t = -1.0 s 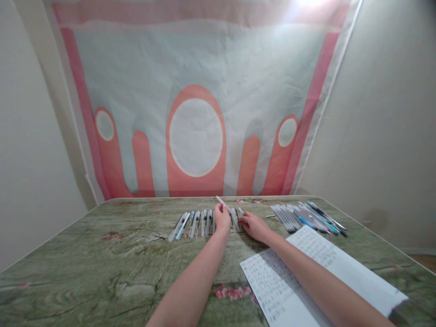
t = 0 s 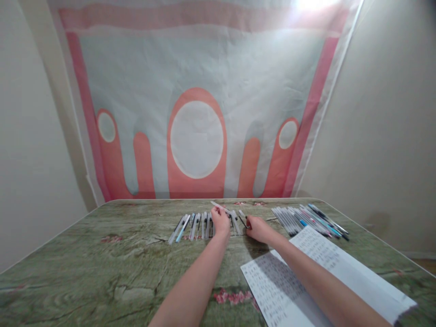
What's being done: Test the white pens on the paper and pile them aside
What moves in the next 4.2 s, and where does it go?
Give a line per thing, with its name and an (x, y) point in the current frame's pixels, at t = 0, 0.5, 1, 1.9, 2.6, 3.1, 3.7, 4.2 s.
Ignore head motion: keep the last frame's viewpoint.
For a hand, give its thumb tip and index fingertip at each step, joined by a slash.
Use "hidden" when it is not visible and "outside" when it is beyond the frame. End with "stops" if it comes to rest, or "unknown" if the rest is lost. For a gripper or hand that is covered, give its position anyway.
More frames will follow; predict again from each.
white pen with black end: (221, 208) (219, 209) (217, 209) (229, 208) stops
thin pen refill: (239, 235) (243, 223) (241, 218) (243, 209) hidden hidden hidden hidden
left hand: (222, 208)/(221, 207) (218, 208)/(217, 208) (215, 208)/(213, 208) (230, 205)/(228, 207) stops
right hand: (251, 230)/(248, 227) (253, 232)/(251, 230) (255, 226)/(251, 227) (249, 211)/(246, 209) (249, 221)/(245, 218) (250, 214)/(248, 211) stops

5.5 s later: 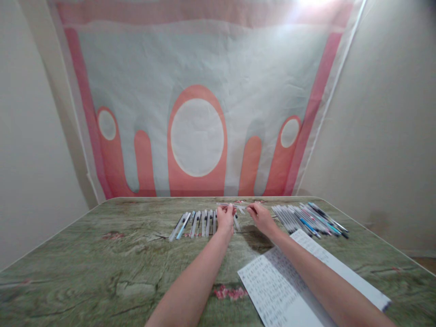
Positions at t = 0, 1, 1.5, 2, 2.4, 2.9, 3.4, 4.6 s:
white pen with black end: (232, 206) (234, 206) (235, 206) (235, 206) (236, 206) (238, 205) (240, 204) (275, 195)
handwritten sheet of paper: (309, 286) (309, 286) (309, 286) (309, 286) (309, 286) (309, 286) (309, 286) (308, 299)
left hand: (232, 203)/(228, 205) (233, 204)/(230, 205) (234, 204)/(230, 205) (234, 204)/(230, 205) (234, 204)/(231, 205) (236, 203)/(232, 203) (236, 203)/(232, 204) (273, 281)/(272, 249)
right hand: (249, 209)/(248, 211) (250, 208)/(250, 213) (251, 206)/(252, 216) (251, 206)/(251, 213) (251, 206)/(251, 215) (252, 205)/(255, 214) (253, 203)/(254, 212) (271, 192)/(269, 193)

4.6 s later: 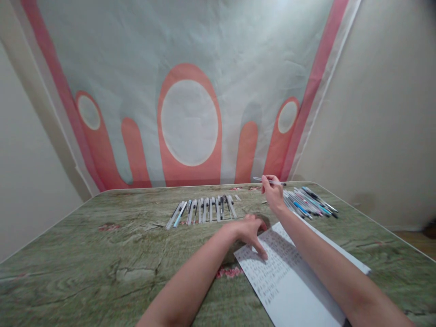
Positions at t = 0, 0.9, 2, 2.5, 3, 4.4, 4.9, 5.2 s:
white pen with black end: (270, 181) (294, 248) (292, 248) (291, 250) (292, 245) (248, 196) (242, 204) (243, 203)
handwritten sheet of paper: (298, 274) (302, 265) stops
left hand: (266, 260)/(266, 231) (260, 239)/(258, 219) (260, 240)/(258, 220) (260, 241)/(258, 220) (260, 241)/(258, 220) (259, 235)/(260, 229) (234, 200)/(234, 198) (233, 201)/(233, 198)
right hand: (265, 178)/(264, 179) (274, 252)/(276, 255) (277, 255)/(279, 259) (276, 256)/(280, 260) (278, 253)/(282, 259) (242, 195)/(239, 191) (241, 200)/(236, 197) (240, 201)/(236, 198)

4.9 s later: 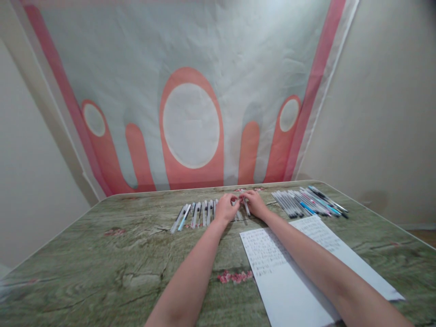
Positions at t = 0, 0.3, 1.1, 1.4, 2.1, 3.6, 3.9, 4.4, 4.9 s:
white pen with black end: (246, 205) (247, 205) (249, 198) (249, 198) (257, 191) (260, 189) (260, 189) (260, 189) (251, 202)
left hand: (239, 201)/(238, 200) (237, 202)/(237, 200) (242, 196)/(243, 198) (242, 195)/(243, 197) (239, 193)/(239, 196) (240, 194)/(240, 196) (240, 194)/(240, 196) (240, 195)/(240, 197) (231, 189)/(233, 192)
right hand: (245, 201)/(240, 198) (244, 202)/(240, 199) (245, 197)/(242, 192) (245, 197)/(242, 192) (249, 189)/(244, 186) (248, 188)/(248, 193) (248, 189)/(248, 193) (247, 190)/(247, 194) (245, 196)/(241, 191)

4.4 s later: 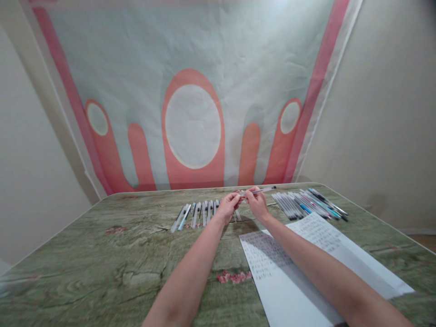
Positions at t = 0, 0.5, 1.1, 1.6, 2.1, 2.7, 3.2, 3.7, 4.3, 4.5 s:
white pen with black end: (260, 191) (251, 204) (246, 209) (244, 203) (247, 213) (245, 211) (246, 206) (264, 192) (275, 204) hidden
handwritten sheet of paper: (312, 272) (312, 272) (312, 272) (312, 272) (312, 272) (312, 272) (312, 272) (307, 275) (302, 278) (292, 276)
clear pen cap: hidden hidden hidden hidden (230, 195) (234, 197) (237, 194) (262, 183) hidden hidden
left hand: (241, 196)/(241, 198) (231, 190)/(234, 193) (231, 192)/(232, 195) (240, 198)/(239, 195) (231, 193)/(229, 192) (234, 194)/(232, 192) (237, 193)/(235, 190) unknown
right hand: (248, 191)/(248, 196) (245, 198)/(241, 192) (246, 206)/(241, 201) (240, 203)/(237, 195) (238, 207)/(235, 207) (238, 206)/(236, 206) (241, 203)/(239, 202) (264, 193)/(260, 188) (278, 207)/(270, 205) (276, 204)/(267, 203)

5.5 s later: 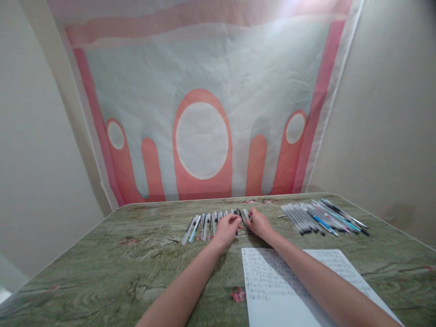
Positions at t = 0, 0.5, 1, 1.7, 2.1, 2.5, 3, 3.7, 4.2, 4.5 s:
white pen barrel: (247, 217) (225, 214) (217, 214) (208, 215) (203, 216) (207, 214) (223, 218) stops
thin pen refill: hidden hidden (243, 235) (240, 222) (238, 225) (240, 221) (243, 205) hidden hidden hidden
left hand: (241, 219)/(242, 219) (227, 213)/(228, 216) (218, 212)/(219, 214) unknown
right hand: (248, 219)/(249, 216) (240, 220)/(241, 222) (245, 226)/(250, 227) (246, 224)/(248, 228) (245, 229)/(248, 233) (247, 222)/(248, 225) (248, 208)/(247, 212) (249, 215)/(248, 215) (244, 216)/(243, 214) (244, 216)/(242, 215)

